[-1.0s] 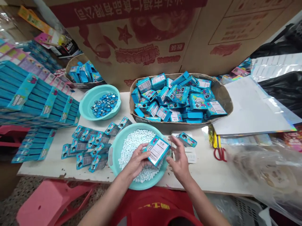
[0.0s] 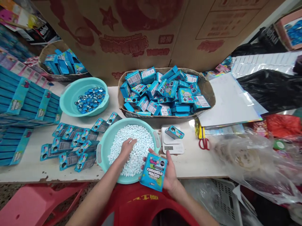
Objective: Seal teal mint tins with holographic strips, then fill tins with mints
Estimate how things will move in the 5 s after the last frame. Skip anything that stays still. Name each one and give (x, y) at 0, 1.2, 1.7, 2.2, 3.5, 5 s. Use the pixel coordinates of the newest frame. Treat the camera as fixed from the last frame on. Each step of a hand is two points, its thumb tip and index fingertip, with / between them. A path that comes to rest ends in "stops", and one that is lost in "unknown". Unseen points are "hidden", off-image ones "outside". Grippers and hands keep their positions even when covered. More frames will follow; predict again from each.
teal mint tin: (154, 171) (131, 158) (133, 155) (139, 152) (143, 149) (137, 149)
right hand: (170, 150)/(148, 151) (128, 160)/(132, 150) (128, 157)/(133, 147) (136, 155)/(137, 147) (141, 152)/(144, 143) (136, 152)/(134, 145)

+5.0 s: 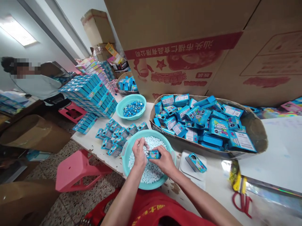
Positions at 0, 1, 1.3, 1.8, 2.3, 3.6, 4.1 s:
teal mint tin: (196, 163) (196, 163) (196, 163) (196, 163) (169, 161) (199, 166) (199, 165)
teal mint tin: (153, 155) (201, 169) (236, 188) (232, 195) (232, 195) (232, 195) (227, 189)
left hand: (144, 136)/(145, 142) (148, 152)/(145, 155) (149, 150)/(149, 150) (150, 148)/(151, 151) (151, 137)/(153, 146) (152, 151)/(152, 150) (168, 149)/(169, 146)
right hand: (151, 157)/(152, 150) (199, 173)/(204, 165) (233, 186)/(246, 188) (202, 169)/(215, 163) (169, 163)/(171, 157) (199, 167)/(204, 162) (230, 190)/(237, 186)

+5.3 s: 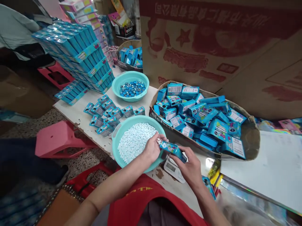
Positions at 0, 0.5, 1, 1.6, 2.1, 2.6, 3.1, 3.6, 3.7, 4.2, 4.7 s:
teal mint tin: (172, 149) (190, 158) (187, 158) (191, 161) (100, 134) (106, 134) stops
teal mint tin: (208, 186) (208, 186) (207, 185) (205, 186) (196, 171) (187, 157) (187, 157) (188, 158) (188, 159) (188, 157) (191, 159)
left hand: (159, 131)/(164, 135) (145, 139)/(144, 136) (156, 141)/(156, 138) (188, 163)/(195, 158) (104, 137)/(97, 133) (111, 135)/(104, 129) (149, 145)/(151, 143) (145, 148)/(147, 150) (144, 148)/(145, 149) (149, 136)/(148, 139) (187, 151)/(190, 155)
right hand: (171, 154)/(175, 148) (189, 163)/(195, 160) (193, 182)/(194, 179) (202, 190)/(215, 193) unknown

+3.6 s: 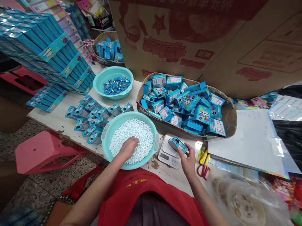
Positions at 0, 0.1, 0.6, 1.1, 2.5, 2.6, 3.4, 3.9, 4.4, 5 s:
teal mint tin: (95, 137) (95, 137) (95, 137) (95, 137) (95, 137) (95, 137) (95, 138) (90, 131) (84, 124) hidden
teal mint tin: (178, 145) (178, 146) (178, 144) (180, 146) (117, 139) (98, 145) (102, 142) (96, 135) (91, 127) hidden
bunch of teal mint tins: (90, 116) (90, 116) (90, 116) (90, 116) (90, 116) (90, 116) (88, 120) (89, 118) (82, 115) (76, 110)
left hand: (137, 144)/(139, 145) (136, 144)/(137, 145) (139, 132)/(138, 134) (176, 139)/(179, 142) (116, 144)/(115, 137) (98, 149)/(97, 142) (102, 143)/(83, 140) unknown
right hand: (179, 149)/(184, 144) (181, 149)/(185, 144) (187, 152)/(189, 148) (193, 156)/(194, 152) unknown

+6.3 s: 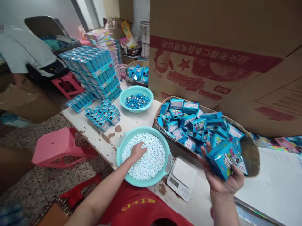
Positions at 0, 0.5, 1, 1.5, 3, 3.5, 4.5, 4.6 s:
teal mint tin: (223, 159) (187, 149) (156, 156) (150, 155) (153, 154) (156, 151) (152, 156) (154, 153)
left hand: (147, 147)/(146, 146) (139, 140)/(143, 143) (140, 136)/(141, 140) (144, 135)/(143, 139) (141, 134)/(143, 138) (150, 154)/(148, 152) (145, 134)/(144, 138) (145, 135)/(144, 138)
right hand: (232, 160)/(217, 144) (201, 144)/(179, 133) (153, 157)/(157, 149) (148, 157)/(150, 152) (150, 158)/(153, 152) (155, 154)/(159, 149) (150, 157)/(151, 151) (150, 157)/(151, 152)

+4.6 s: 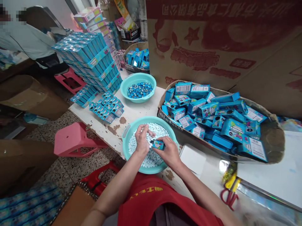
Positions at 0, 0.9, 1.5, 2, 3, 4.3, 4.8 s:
teal mint tin: (158, 144) (158, 143) (198, 160) stops
teal mint tin: hidden hidden hidden (205, 122) (164, 144) (160, 147) (161, 145)
left hand: (148, 125)/(147, 129) (149, 125)/(150, 133) (149, 139)/(144, 133) (159, 144)/(157, 142) (152, 134)/(151, 136) (153, 128)/(153, 134) (156, 128)/(157, 134)
right hand: (155, 148)/(156, 142) (156, 146)/(157, 140) (193, 161)/(197, 156) (204, 125)/(205, 119) (172, 150)/(173, 139) (156, 150)/(159, 143) (158, 149)/(161, 141)

